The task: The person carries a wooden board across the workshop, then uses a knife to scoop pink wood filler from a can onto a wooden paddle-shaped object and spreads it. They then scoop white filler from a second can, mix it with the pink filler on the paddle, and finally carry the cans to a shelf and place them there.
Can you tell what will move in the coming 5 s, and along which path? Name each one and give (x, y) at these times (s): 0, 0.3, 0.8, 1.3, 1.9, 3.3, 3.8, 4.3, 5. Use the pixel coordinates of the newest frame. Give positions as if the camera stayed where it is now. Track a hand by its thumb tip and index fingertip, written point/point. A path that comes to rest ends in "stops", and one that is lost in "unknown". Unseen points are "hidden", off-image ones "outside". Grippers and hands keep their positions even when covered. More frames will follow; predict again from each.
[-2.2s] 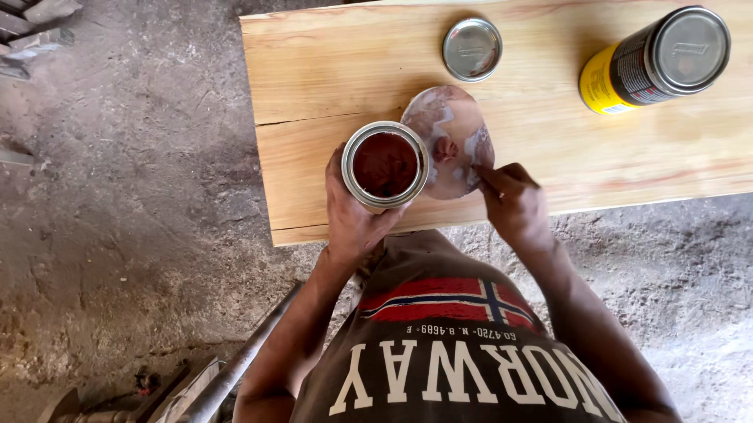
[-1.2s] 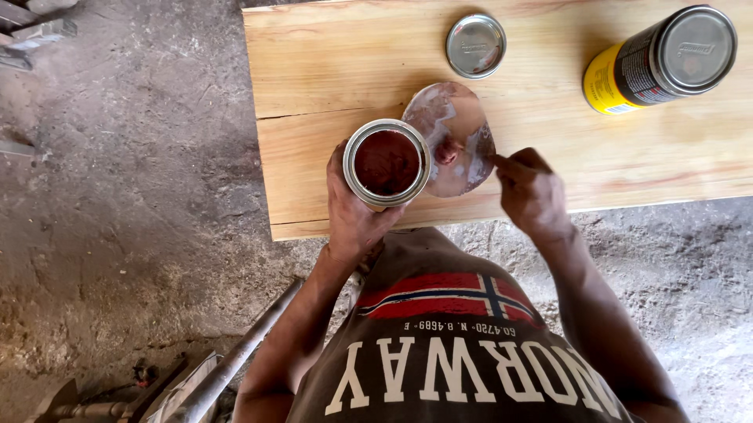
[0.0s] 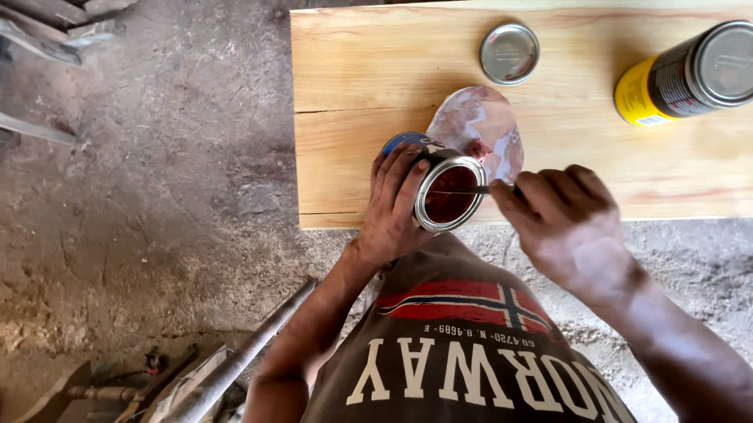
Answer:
blue can of pink filler: (435, 179) (439, 181) (445, 181) (446, 175) (397, 177) (441, 185) (442, 175) (401, 178) (396, 167)
black-handled knife: (485, 190) (487, 197) (479, 210) (553, 181) (513, 169) (463, 216) (580, 175) (518, 166) (516, 138)
left hand: (445, 216)/(422, 160) (445, 216)/(428, 165) (452, 217)/(438, 165) (446, 207)/(419, 144) (422, 209)/(376, 151) (452, 216)/(430, 165) (440, 209)/(409, 145) (427, 215)/(373, 155) (425, 195)/(367, 144)
right hand: (521, 206)/(499, 188) (516, 209)/(498, 197) (495, 206)/(487, 201) (584, 188)/(573, 180) (529, 185)/(517, 168) (482, 213)/(474, 208) (606, 178)/(599, 166) (531, 178)/(523, 162) (469, 84)/(495, 10)

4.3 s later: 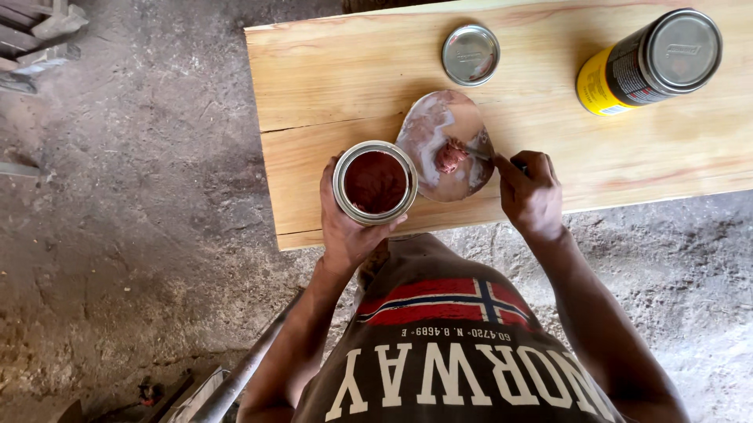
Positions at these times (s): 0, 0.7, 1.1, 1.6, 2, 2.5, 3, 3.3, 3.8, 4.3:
blue can of pink filler: (374, 183) (368, 172) (378, 184) (533, 338) outside outside (399, 381) (345, 300) (214, 182) outside
metal lid of the blue can: (469, 55) (458, 48) (435, 162) (584, 380) outside outside outside (307, 318) (131, 174) outside
black-handled knife: (491, 160) (486, 132) (486, 132) (486, 132) (486, 132) (486, 132) (486, 132) (486, 132) (486, 132) hidden
left hand: (405, 217)/(343, 163) (400, 198)/(337, 152) (414, 227)/(366, 150) (482, 357)/(525, 292) outside outside (410, 386)/(410, 279) (360, 348)/(326, 203) (309, 230)/(282, 122) outside
right hand: (504, 170)/(494, 156) (436, 82)/(454, 6) (428, 213)/(470, 156) (464, 360)/(508, 314) outside outside (502, 372)/(477, 293) (452, 264)/(436, 227) (359, 173)/(354, 139) outside

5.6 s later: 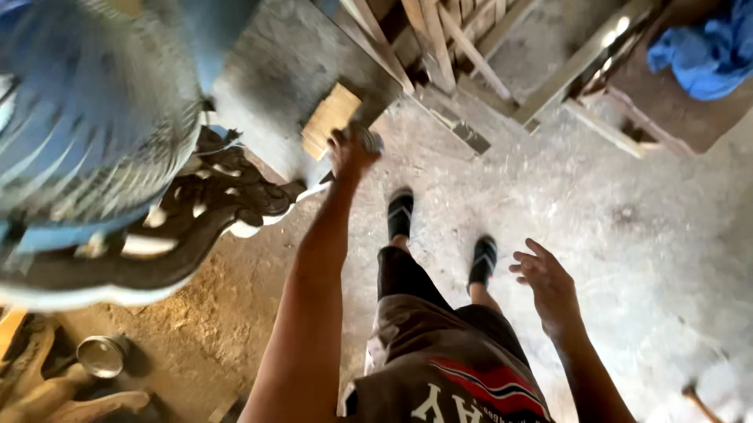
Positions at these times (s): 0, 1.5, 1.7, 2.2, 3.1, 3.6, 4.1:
metal lid of the blue can: (367, 140) (340, 117) stops
left hand: (384, 158)/(355, 112) outside outside outside outside outside outside
right hand: (525, 262)/(526, 240) outside outside outside outside outside outside

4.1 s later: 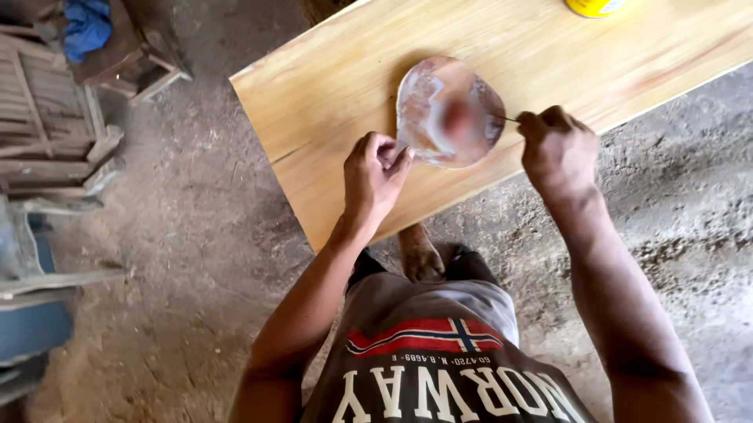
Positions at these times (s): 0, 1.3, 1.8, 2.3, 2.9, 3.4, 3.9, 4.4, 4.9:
black-handled knife: (513, 120) (503, 107) (472, 146) (454, 150) (454, 150) (508, 123) (517, 114) (514, 136) (521, 109)
wooden mixing paddle: (447, 114) (432, 113) (447, 99) (452, 96) (446, 99) (437, 115) (446, 113) (450, 111) (457, 113)
left hand: (410, 155)/(390, 148) (397, 179)/(378, 161) (426, 127)/(408, 132) (425, 121)/(417, 133) (417, 120)/(411, 126) (424, 189)/(400, 172) (436, 190)/(415, 182) (441, 191)/(421, 183) (435, 192)/(417, 173)
right hand: (522, 122)/(527, 121) (533, 115)/(507, 101) (488, 152)/(475, 132) (476, 169)/(464, 140) (474, 157)/(464, 132) (533, 134)/(524, 120) (534, 134)/(527, 122) (543, 136)/(532, 128) (529, 124)/(515, 111)

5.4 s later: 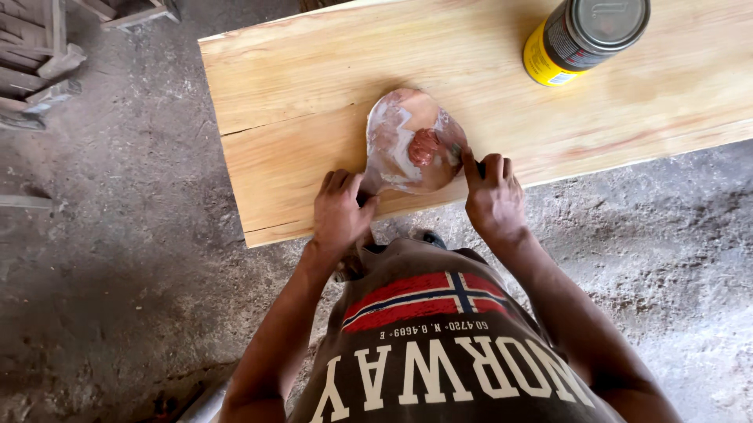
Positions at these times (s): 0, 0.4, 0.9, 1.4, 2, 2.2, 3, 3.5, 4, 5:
black-handled knife: (466, 161) (539, 151) (593, 176) (615, 168) (620, 161) (612, 165) (582, 142) (456, 92) (458, 99) (463, 113)
yellow and black can of white filler: (579, 39) (579, 39) (579, 39) (579, 39) (579, 39) (579, 39) (465, 57) (361, 107) (405, 100) (401, 93)
metal lid of the yellow can: (609, 16) (609, 16) (610, 5) outside (531, 103) (552, 104) stops
left hand: (373, 200)/(363, 179) (426, 144)/(404, 91) (548, 56)/outside (539, 42)/outside (478, 118)/(449, 86) (526, 108)/(489, 41) (467, 110)/(424, 7) (389, 150)/(361, 85) (387, 132)/(404, 95) (402, 132)/(404, 89)
right hand: (480, 178)/(466, 147) (550, 170)/(556, 151) (595, 193)/(606, 179) (609, 185)/(621, 171) (614, 181)/(625, 167) (611, 182)/(620, 171) (599, 161)/(601, 151) (491, 103)/(478, 88) (500, 108)/(500, 97) (514, 106)/(505, 102)

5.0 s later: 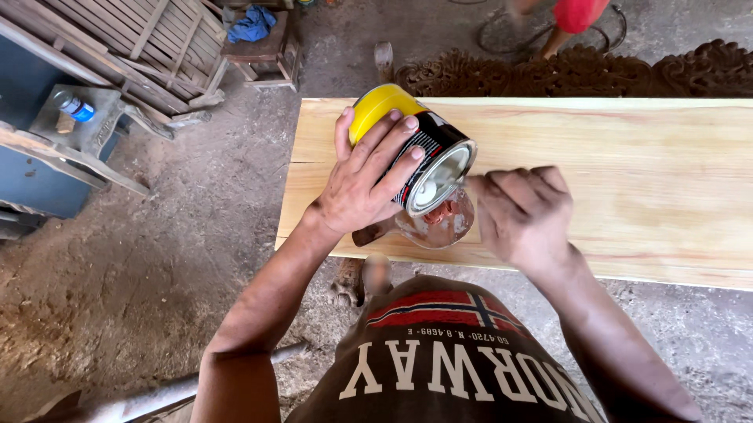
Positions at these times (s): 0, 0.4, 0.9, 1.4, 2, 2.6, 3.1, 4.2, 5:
black-handled knife: (461, 181) (475, 191) (457, 209) (491, 200) (485, 198) (452, 216) (463, 227) (502, 217) (506, 218)
yellow and black can of white filler: (412, 148) (415, 149) (397, 141) (387, 189) (378, 200) (395, 208) (418, 206) (395, 202) (381, 202)
left hand: (420, 185)/(418, 150) (427, 186)/(418, 147) (413, 173)/(400, 132) (410, 218)/(362, 169) (405, 226)/(349, 180) (414, 236)/(383, 189) (421, 240)/(418, 205) (412, 228)/(371, 183) (401, 231)/(354, 185)
right hand: (497, 184)/(490, 180) (498, 185)/(494, 185) (464, 219)/(459, 208) (506, 207)/(506, 199) (504, 203)/(495, 200) (500, 214)/(483, 214) (490, 222)/(474, 225) (515, 224)/(511, 215) (519, 232)/(518, 219)

